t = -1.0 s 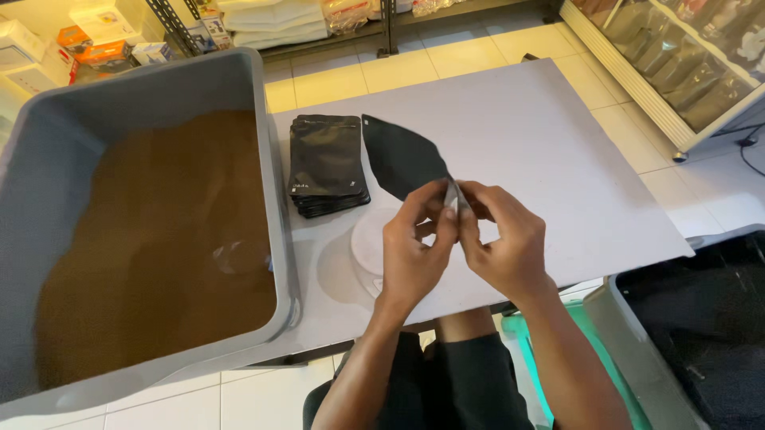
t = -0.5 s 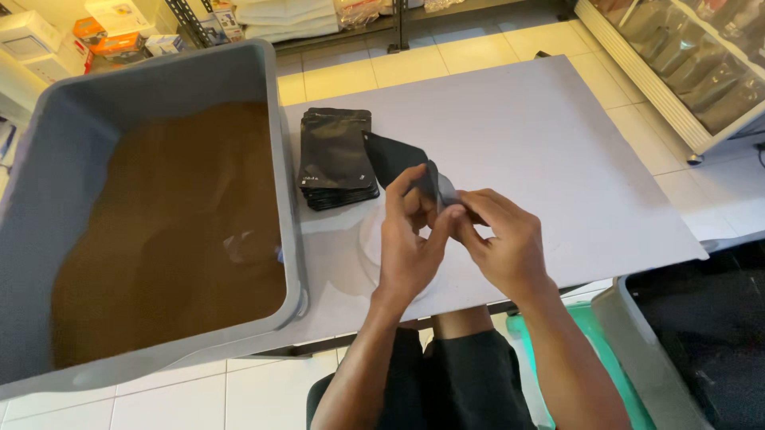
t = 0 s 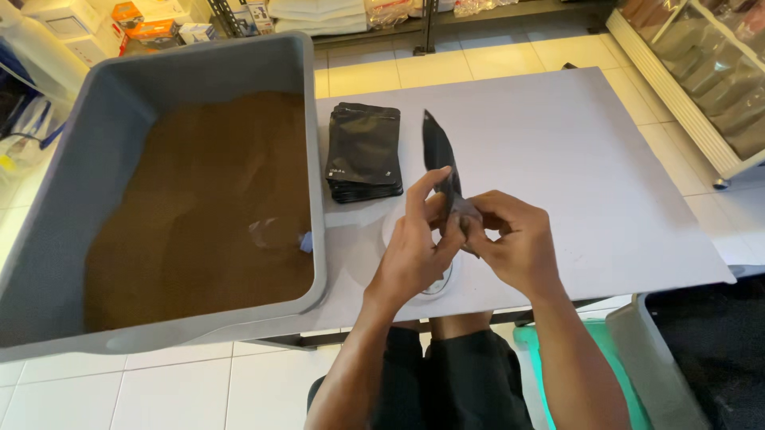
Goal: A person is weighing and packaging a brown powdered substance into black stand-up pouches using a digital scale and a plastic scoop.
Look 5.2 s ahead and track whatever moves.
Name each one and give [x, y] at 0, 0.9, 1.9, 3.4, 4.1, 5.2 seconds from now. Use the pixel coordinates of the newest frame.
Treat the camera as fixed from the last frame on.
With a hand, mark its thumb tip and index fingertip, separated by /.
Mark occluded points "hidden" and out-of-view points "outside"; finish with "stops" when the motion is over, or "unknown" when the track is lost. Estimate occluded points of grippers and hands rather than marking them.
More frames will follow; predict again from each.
black stand-up pouch: [442, 167] [425, 174] [470, 186] [432, 189] [71, 222] [144, 243]
clear plastic scoop with blue cap: [280, 235] [280, 235] [280, 235] [280, 235] [280, 235] [182, 184]
left hand: [452, 223]/[446, 172] [482, 226]/[482, 168] [416, 171]/[399, 148] [477, 224]/[396, 143] [148, 225]/outside [205, 256]/[115, 194]
right hand: [465, 218]/[463, 215] [500, 233]/[480, 224] [533, 244]/[515, 192] [499, 261]/[537, 182] [280, 234]/[279, 226] [222, 178]/[168, 180]

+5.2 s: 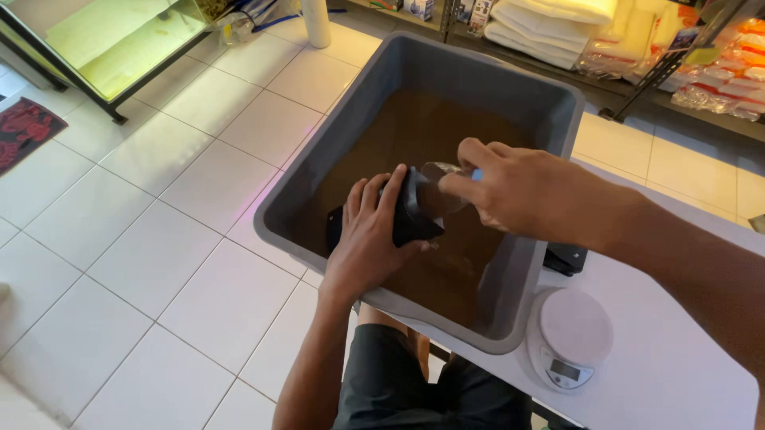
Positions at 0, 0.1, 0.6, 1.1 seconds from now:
black stand-up pouch: [394, 213] [387, 210] [370, 189] [379, 189]
clear plastic scoop with blue cap: [446, 185] [439, 185] [423, 179] [447, 205]
left hand: [425, 247]/[402, 168] [421, 244]/[393, 166] [402, 211]/[337, 152] [406, 212]/[347, 151]
right hand: [487, 204]/[451, 184] [477, 196]/[437, 182] [428, 184]/[433, 180] [473, 200]/[452, 188]

